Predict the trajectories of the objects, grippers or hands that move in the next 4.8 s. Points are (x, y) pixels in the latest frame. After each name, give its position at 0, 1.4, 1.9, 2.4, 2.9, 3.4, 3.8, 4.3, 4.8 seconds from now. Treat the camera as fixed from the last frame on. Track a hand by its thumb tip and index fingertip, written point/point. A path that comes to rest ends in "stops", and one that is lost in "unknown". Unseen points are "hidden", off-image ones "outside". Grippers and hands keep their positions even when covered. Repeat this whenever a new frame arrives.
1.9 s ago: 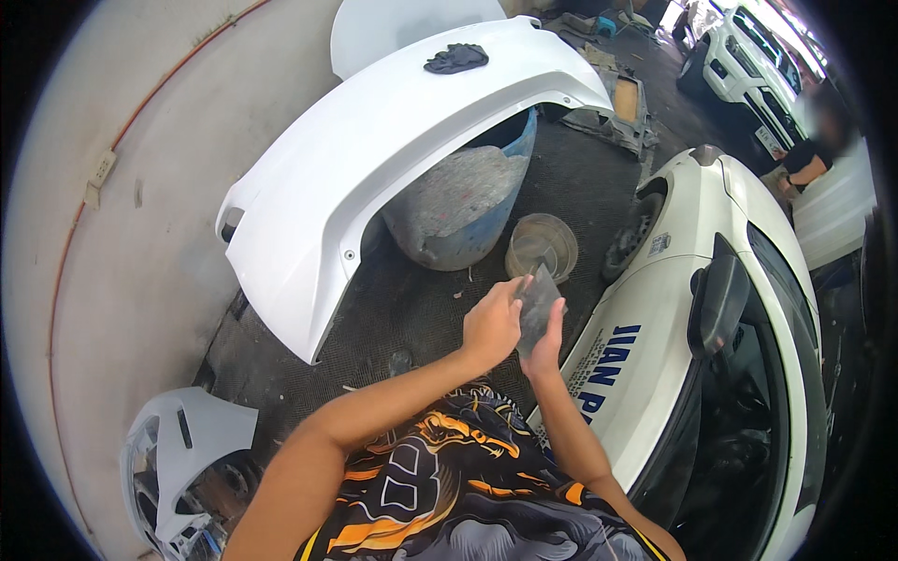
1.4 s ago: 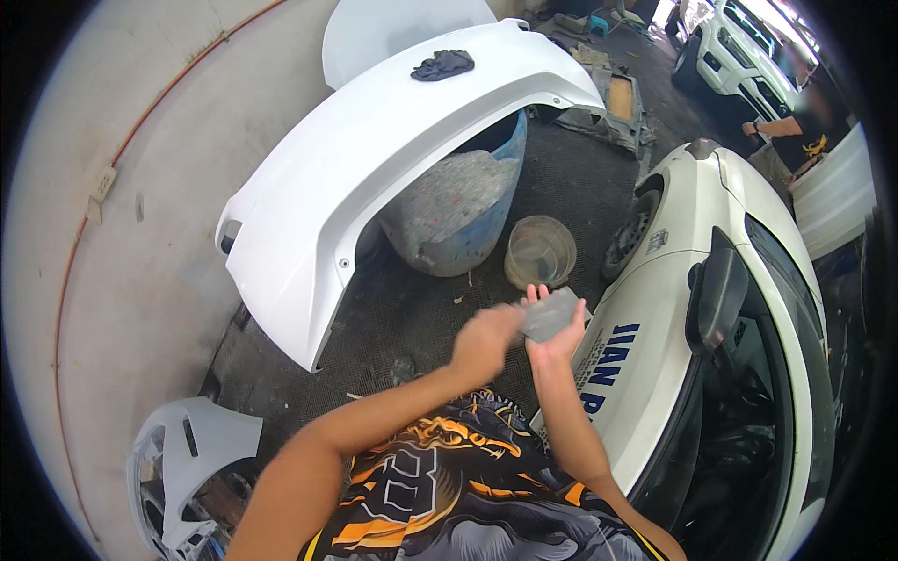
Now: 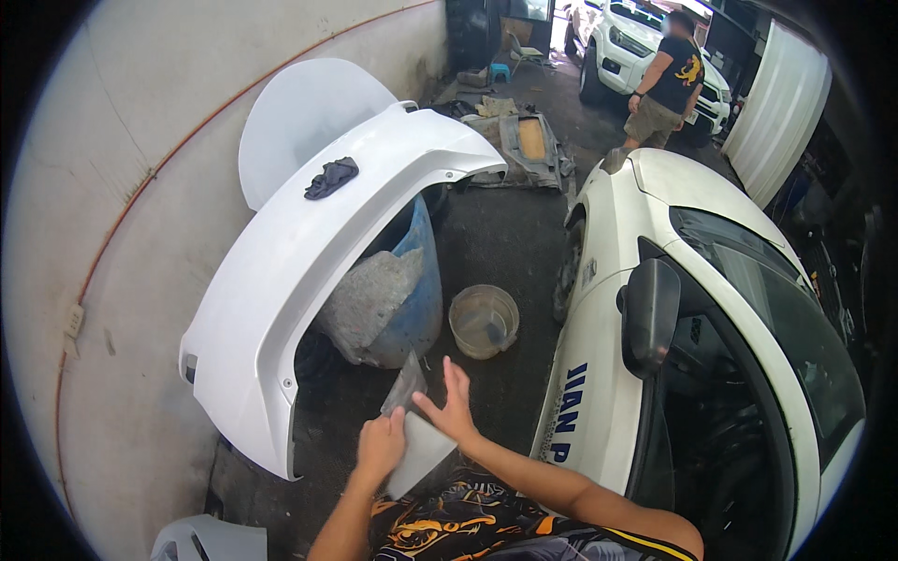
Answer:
metal putty spreader sheet: (420, 453) outside outside hidden hidden hidden hidden hidden hidden
metal putty spreader sheet: (406, 386) outside outside hidden hidden hidden hidden hidden hidden
left hand: (402, 412)/(397, 421) outside outside unknown
right hand: (421, 392)/(440, 363) (375, 491)/(386, 487) outside outside unknown

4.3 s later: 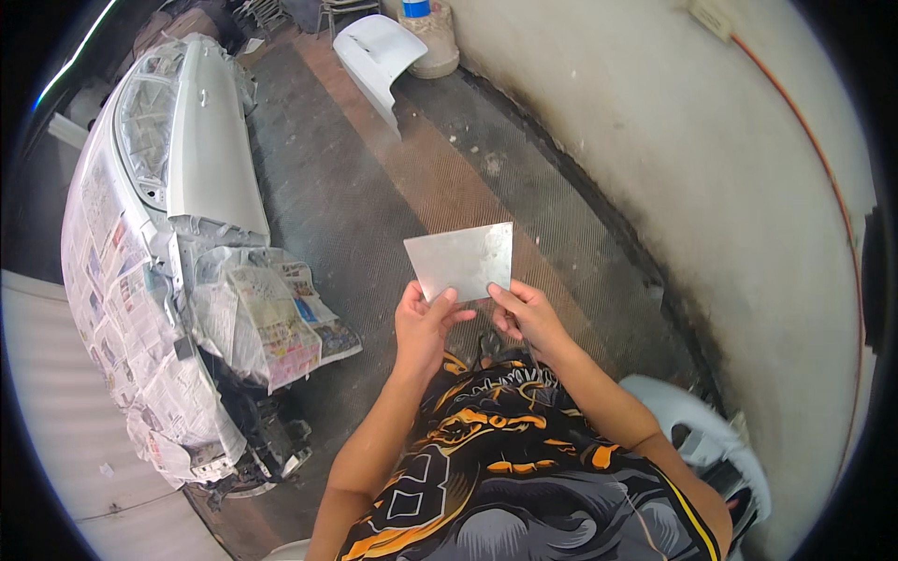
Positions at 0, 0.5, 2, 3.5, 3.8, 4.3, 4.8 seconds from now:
metal putty spreader sheet: (462, 261) (474, 106) (471, 8) outside outside outside outside
metal putty spreader sheet: (594, 384) (519, 134) (473, 4) outside outside outside outside
left hand: (452, 290)/(445, 281) (458, 99)/(458, 110) outside outside outside stops
right hand: (492, 286)/(483, 299) (494, 102)/(492, 115) (481, 1)/(480, 7) outside outside outside outside

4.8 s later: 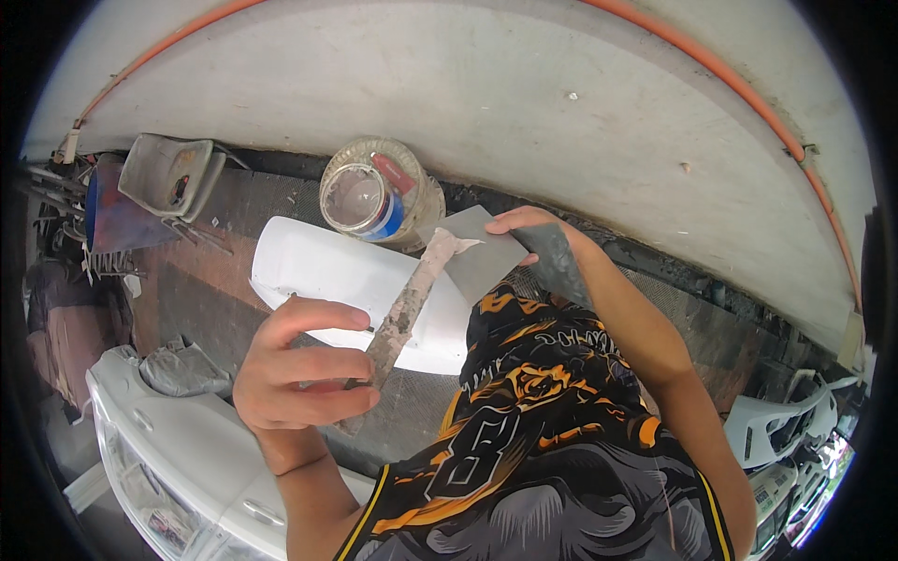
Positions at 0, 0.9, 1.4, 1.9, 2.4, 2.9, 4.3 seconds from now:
metal putty spreader sheet: (477, 251) (459, 245) (484, 237) (471, 243) (458, 233) (456, 227) (647, 315)
metal putty spreader sheet: (553, 262) (554, 265) (555, 266) (552, 279) (527, 285) (526, 275) (659, 372)
long flat filler stirring stick: (404, 316) (339, 234) (378, 241) (392, 305) (356, 274) (299, 246) (321, 194)
left hand: (363, 405)/(366, 396) (237, 251)/(248, 251) (281, 291)/(279, 278) (353, 396)/(356, 380) (278, 367)/(260, 333) (191, 283)/(191, 261) (412, 184)/(409, 176)
right hand: (494, 224)/(485, 243) (477, 230)/(460, 225) (503, 215)/(492, 236) (487, 219)/(473, 225) (473, 222)/(458, 222) (477, 217)/(462, 212) (663, 316)/(656, 317)

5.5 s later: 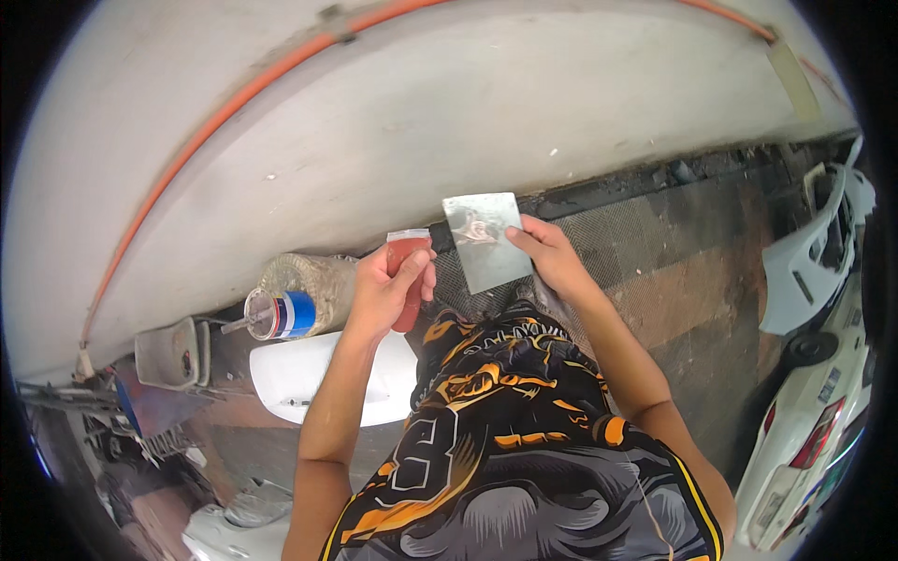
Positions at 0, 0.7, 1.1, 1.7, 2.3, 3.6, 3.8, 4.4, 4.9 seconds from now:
metal putty spreader sheet: (487, 241) (525, 255) (511, 243) (498, 239) (493, 241) (479, 250) (475, 254) (583, 290) (633, 354)
metal putty spreader sheet: (551, 302) (577, 314) (573, 307) (565, 297) (561, 302) (554, 305) (555, 305) (614, 343) (620, 414)
red hardener packet: (407, 272) (528, 250) (496, 228) (457, 219) (463, 225) (418, 224) (397, 215) (327, 253) (317, 274)
left hand: (420, 252)/(427, 250) (487, 237)/(488, 237) (466, 226)/(470, 226) (445, 216)/(450, 219) (447, 225)/(452, 228) (428, 235)/(428, 237) (409, 219)/(404, 208) (336, 266)/(338, 246) (319, 288)/(320, 280)
right hand: (506, 231)/(492, 229) (543, 247)/(527, 245) (530, 233)/(510, 228) (519, 228)/(498, 222) (515, 231)/(494, 227) (500, 243)/(490, 243) (502, 247)/(492, 245) (600, 289)/(596, 292) (645, 365)/(637, 365)

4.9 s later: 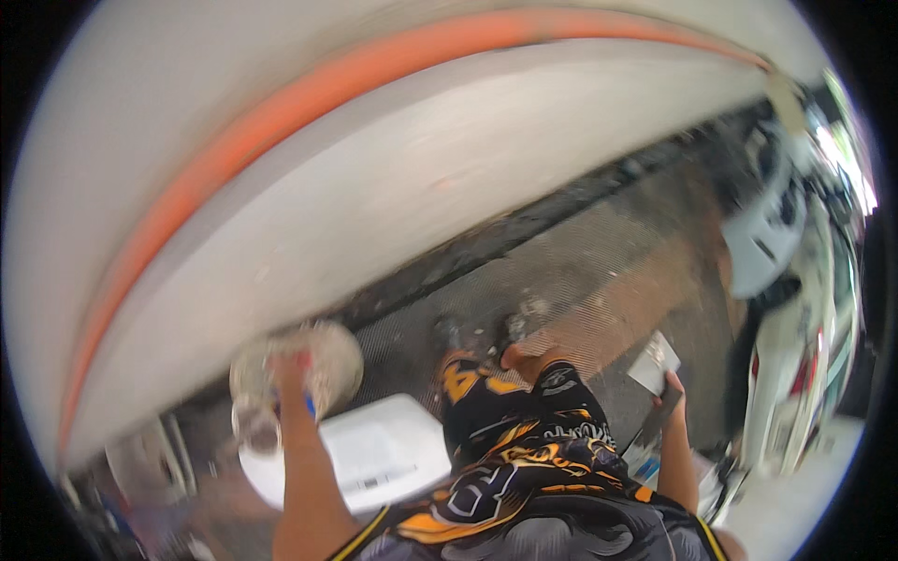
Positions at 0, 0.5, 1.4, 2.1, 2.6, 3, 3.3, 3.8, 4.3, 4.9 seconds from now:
metal putty spreader sheet: (654, 363) (646, 381) (647, 462) (730, 439) (764, 408) (796, 361) (803, 324) (814, 289) (820, 240) (818, 229)
metal putty spreader sheet: (657, 418) (642, 426) (620, 484) (712, 450) (755, 417) (791, 381) (801, 344) (812, 303) (820, 254) (816, 234)
left hand: (298, 372)/(295, 362) (323, 342)/(311, 338) (525, 289)/(521, 289) (668, 317)/(655, 324) (787, 328)/(783, 333) (776, 314)/(771, 318) (778, 293)/(774, 298) (809, 275)/(806, 277) (808, 228)/(807, 229) (818, 213)/(817, 213)
right hand: (668, 370)/(660, 371) (656, 386)/(649, 383) (647, 474)/(643, 466) (728, 452)/(729, 443) (764, 418)/(764, 412) (799, 369)/(796, 364) (806, 331)/(803, 327) (817, 295)/(815, 292) (823, 246)/(820, 244) (819, 233)/(818, 231)

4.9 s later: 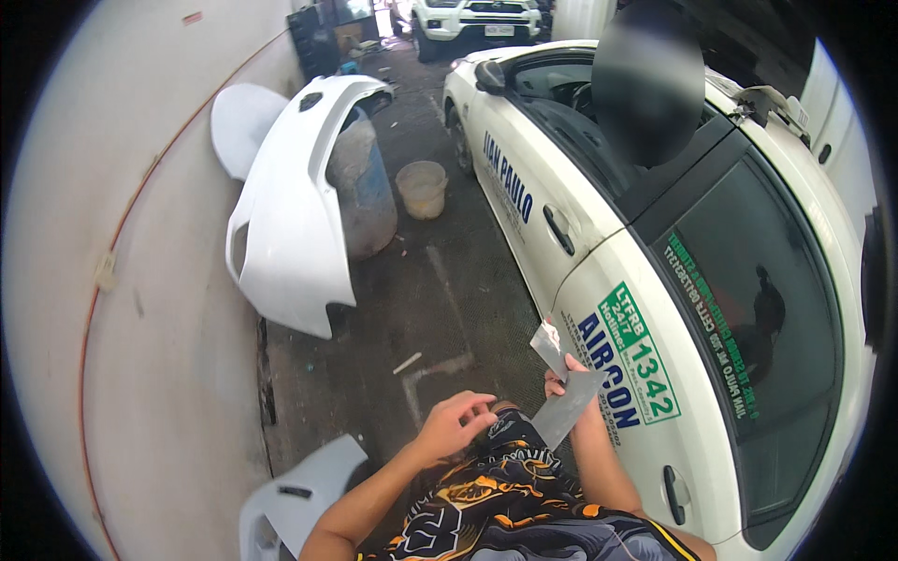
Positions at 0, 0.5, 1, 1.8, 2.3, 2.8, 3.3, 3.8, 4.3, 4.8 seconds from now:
metal putty spreader sheet: (550, 349) (468, 207) (443, 148) (455, 108) (442, 93) (440, 95) (446, 102) (423, 79) (422, 80) (418, 95)
metal putty spreader sheet: (567, 407) (491, 235) (452, 164) (397, 99) (385, 99) (384, 102) (375, 97) (410, 105) (410, 106) (388, 82)
left hand: (492, 421)/(491, 399) (488, 251)/(490, 215) (443, 170)/(451, 151) (394, 101)/(391, 101) (374, 94)/(372, 97) (375, 97)/(377, 100) (368, 96)/(374, 95) (407, 98)/(408, 103) (408, 100)/(409, 105) (387, 89)/(397, 79)
right hand: (570, 353)/(558, 353) (483, 208)/(474, 215) (454, 149)/(448, 151) (464, 101)/(459, 106) (449, 86)/(443, 91) (448, 86)/(444, 92) (454, 93)/(450, 99) (428, 82)/(421, 76) (428, 81)/(420, 75) (424, 84)/(418, 92)

